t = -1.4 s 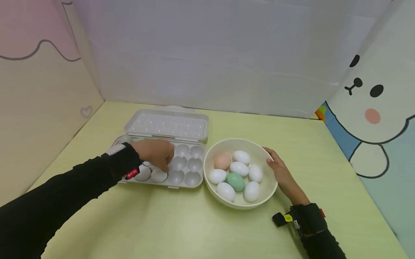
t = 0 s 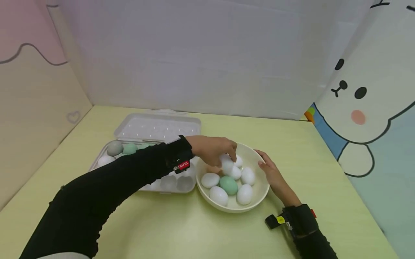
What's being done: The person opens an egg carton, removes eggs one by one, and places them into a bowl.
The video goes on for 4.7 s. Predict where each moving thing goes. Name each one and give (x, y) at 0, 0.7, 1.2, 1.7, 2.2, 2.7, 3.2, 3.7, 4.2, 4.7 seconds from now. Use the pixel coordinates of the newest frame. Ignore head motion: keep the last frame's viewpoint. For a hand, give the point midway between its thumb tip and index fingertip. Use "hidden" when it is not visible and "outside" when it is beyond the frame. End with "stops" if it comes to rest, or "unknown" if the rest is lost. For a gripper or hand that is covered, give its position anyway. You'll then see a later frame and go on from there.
white egg: (226, 163) (223, 169) (219, 171) (212, 168) stops
green egg: (144, 147) (144, 147) (144, 147) (144, 147) (144, 147) (144, 147) (146, 148) (165, 134) (212, 152) (228, 168)
left hand: (227, 164) (222, 170) (219, 169) (215, 162) (183, 147) (152, 146) (147, 149) (167, 139) (210, 155) (228, 169)

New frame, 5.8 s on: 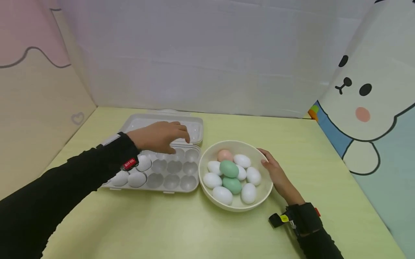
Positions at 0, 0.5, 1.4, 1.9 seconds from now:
white egg: (143, 163) (143, 163) (147, 153) (197, 144)
left hand: (181, 149) (147, 161) (149, 155) (199, 145)

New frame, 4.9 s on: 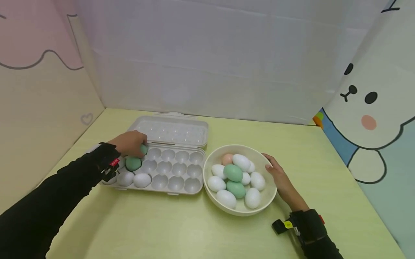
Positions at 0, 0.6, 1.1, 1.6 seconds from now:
green egg: (142, 150) (173, 138) (226, 150) (253, 179)
left hand: (144, 152) (175, 141) (228, 154) (254, 182)

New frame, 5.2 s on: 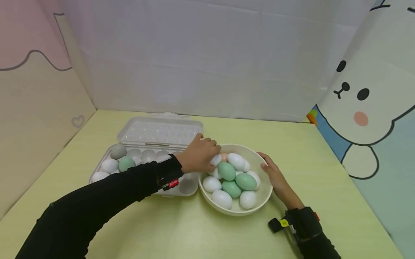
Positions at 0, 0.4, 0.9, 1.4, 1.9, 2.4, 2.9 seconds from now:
white egg: (116, 183) (116, 183) (116, 183) (116, 183) (119, 177) (121, 169) (174, 149)
left hand: (214, 161) (212, 160) (159, 136) (127, 157) (121, 179) (123, 170) (174, 152)

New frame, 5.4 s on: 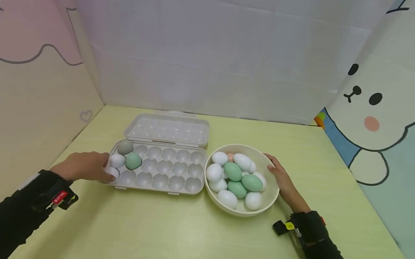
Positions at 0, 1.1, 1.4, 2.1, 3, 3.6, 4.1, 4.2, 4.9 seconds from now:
white egg: (111, 173) (147, 169) (196, 176) (223, 192) (220, 191) stops
white egg: (117, 160) (117, 160) (117, 160) (117, 160) (117, 160) (117, 160) (116, 162) (115, 162) (195, 168)
left hand: (108, 176) (146, 172) (197, 178) (223, 193) (186, 165) (116, 161) (118, 164) (117, 163) (200, 171)

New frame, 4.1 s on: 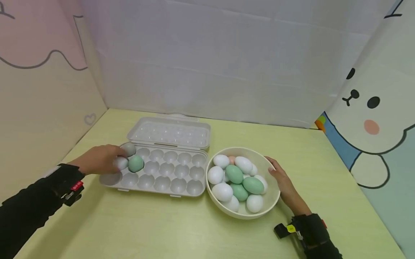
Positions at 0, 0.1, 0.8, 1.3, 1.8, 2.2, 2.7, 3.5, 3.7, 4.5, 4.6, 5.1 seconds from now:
white egg: (120, 163) (119, 162) (198, 169) (249, 200) (245, 203) stops
grey egg: (128, 149) (128, 149) (128, 149) (128, 149) (128, 149) (128, 149) (128, 149) (128, 148) (129, 148) (230, 153) (244, 162) (272, 190)
left hand: (121, 165) (120, 164) (202, 171) (249, 201) (247, 204) (242, 198) (174, 157) (128, 148) (128, 148) (232, 154) (245, 162) (272, 192)

